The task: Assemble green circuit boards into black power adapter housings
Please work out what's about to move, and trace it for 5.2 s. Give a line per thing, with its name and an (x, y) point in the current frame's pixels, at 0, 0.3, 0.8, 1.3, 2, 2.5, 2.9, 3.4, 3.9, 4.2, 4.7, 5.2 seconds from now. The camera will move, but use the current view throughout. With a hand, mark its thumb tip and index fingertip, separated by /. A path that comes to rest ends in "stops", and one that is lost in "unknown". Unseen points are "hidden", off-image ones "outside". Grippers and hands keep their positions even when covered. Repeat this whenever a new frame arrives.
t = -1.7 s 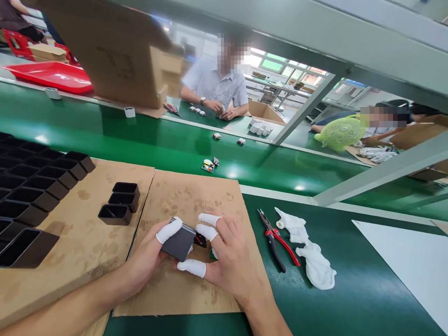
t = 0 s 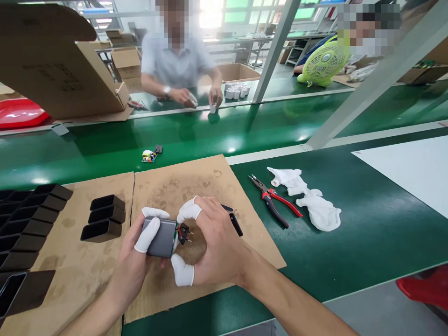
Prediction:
right hand: (179, 251)/(181, 229) (180, 252)/(182, 231) (184, 248)/(185, 232) (181, 252)/(184, 234) (182, 251)/(184, 232) (188, 248)/(190, 234) (182, 244)/(181, 228) (175, 248)/(182, 232) (179, 243)/(182, 232) (177, 242)/(182, 230) (160, 261)/(178, 226) (160, 266)/(179, 228)

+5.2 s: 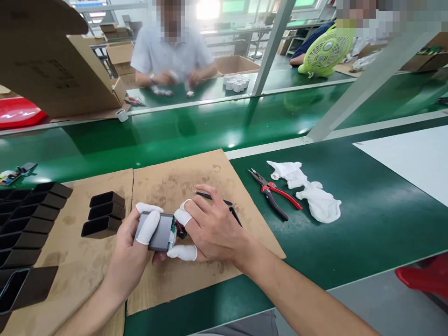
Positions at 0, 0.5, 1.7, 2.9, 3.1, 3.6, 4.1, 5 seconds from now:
black adapter housing: (155, 231) (158, 235) (150, 210) (163, 223) (179, 226) (185, 232) (182, 237) (180, 235)
green circuit board with plug cap: (173, 234) (176, 239) (185, 198) stops
green circuit board with white patch and plug cap: hidden hidden (218, 222) (197, 209) (204, 211) (195, 234) (189, 235) (186, 234)
left hand: (161, 208)/(160, 216) (162, 211)/(161, 217) (154, 228)/(159, 200) (166, 234)/(169, 206) (189, 244)/(176, 210) (197, 251)/(185, 215) (198, 253)/(188, 216) (196, 249)/(188, 214)
right hand: (161, 260)/(179, 222) (171, 241)/(184, 231) (218, 230)/(219, 221) (190, 224)/(191, 196) (202, 241)/(202, 197) (205, 330)/(190, 214) (193, 263)/(188, 217) (186, 264)/(182, 218)

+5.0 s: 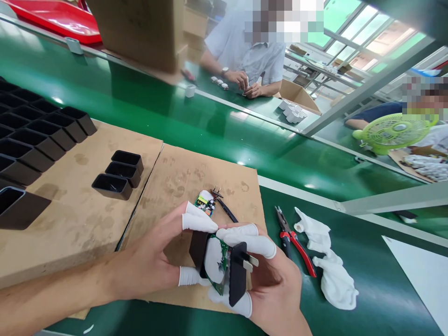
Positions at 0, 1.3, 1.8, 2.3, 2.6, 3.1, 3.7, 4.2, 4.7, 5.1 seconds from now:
black adapter housing: (201, 252) (201, 251) (204, 259) (204, 256) (203, 256) (204, 259) (200, 253) (194, 250) stops
green circuit board with white patch and plug cap: (216, 261) (210, 256) (213, 264) (212, 262) (210, 262) (210, 263) (209, 260) (211, 255) (209, 251) (209, 255)
left hand: (214, 279)/(221, 235) (211, 280)/(219, 233) (212, 285)/(221, 240) (213, 281)/(221, 233) (206, 281)/(218, 232) (208, 291)/(217, 242) (213, 281)/(219, 245) (199, 273)/(211, 240) (191, 265)/(207, 238) (191, 265)/(207, 241)
right hand: (200, 294)/(223, 243) (194, 286)/(210, 236) (214, 263)/(219, 226) (216, 266)/(216, 231) (190, 295)/(208, 226) (193, 298)/(208, 235) (205, 273)/(209, 239) (202, 269)/(210, 231) (202, 267)/(209, 230) (195, 283)/(212, 232)

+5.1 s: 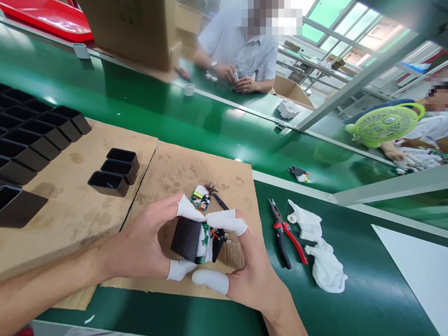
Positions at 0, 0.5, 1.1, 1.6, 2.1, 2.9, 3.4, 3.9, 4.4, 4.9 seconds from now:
black adapter housing: (187, 239) (196, 231) (195, 245) stops
green circuit board with white patch and plug cap: (204, 243) (226, 245) (215, 257) (208, 252) (206, 251) (205, 250) (214, 258) (206, 252) stops
left hand: (188, 254)/(201, 231) (196, 253)/(201, 217) (197, 267)/(206, 230) (197, 266)/(205, 229) (197, 265)/(205, 232) (195, 270)/(206, 233) (197, 261)/(206, 230) (196, 266)/(205, 232) (198, 271)/(206, 236) (195, 268)/(206, 237)
right hand: (191, 270)/(206, 222) (221, 275)/(241, 222) (208, 285)/(225, 237) (200, 285)/(215, 238) (197, 283)/(210, 231) (196, 277)/(205, 235) (206, 289)/(222, 239) (198, 283)/(209, 232) (196, 279)/(204, 233) (191, 277)/(197, 231)

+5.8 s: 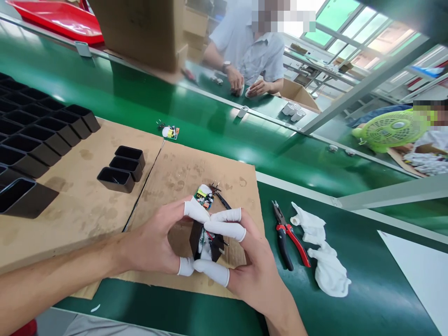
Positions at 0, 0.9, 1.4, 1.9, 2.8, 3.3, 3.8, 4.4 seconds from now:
black adapter housing: (197, 240) (185, 236) (182, 221) (197, 229) (198, 239) stops
green circuit board with white patch and plug cap: (204, 245) (204, 240) (210, 238) (216, 236) (218, 250) (215, 244) stops
left hand: (199, 261)/(210, 230) (177, 249)/(194, 232) (179, 239)/(196, 209) (199, 255)/(209, 214) (199, 257)/(218, 219) (198, 251)/(215, 221) (200, 247)/(214, 221) (201, 252)/(216, 221)
right hand: (193, 265)/(201, 226) (211, 237)/(214, 244) unknown

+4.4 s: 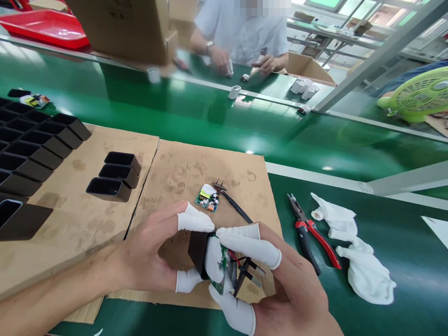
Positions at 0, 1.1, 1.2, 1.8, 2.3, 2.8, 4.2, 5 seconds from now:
green circuit board with white patch and plug cap: (216, 261) (230, 280) (223, 275) (218, 264) (216, 262) (216, 261) (215, 259) (216, 257)
right hand: (211, 285)/(216, 235) (236, 283)/(244, 255) (231, 286)/(234, 253) (226, 279)/(227, 248) (226, 276)/(219, 248) (225, 274)/(218, 248) (223, 272)/(219, 246) (223, 270)/(218, 245)

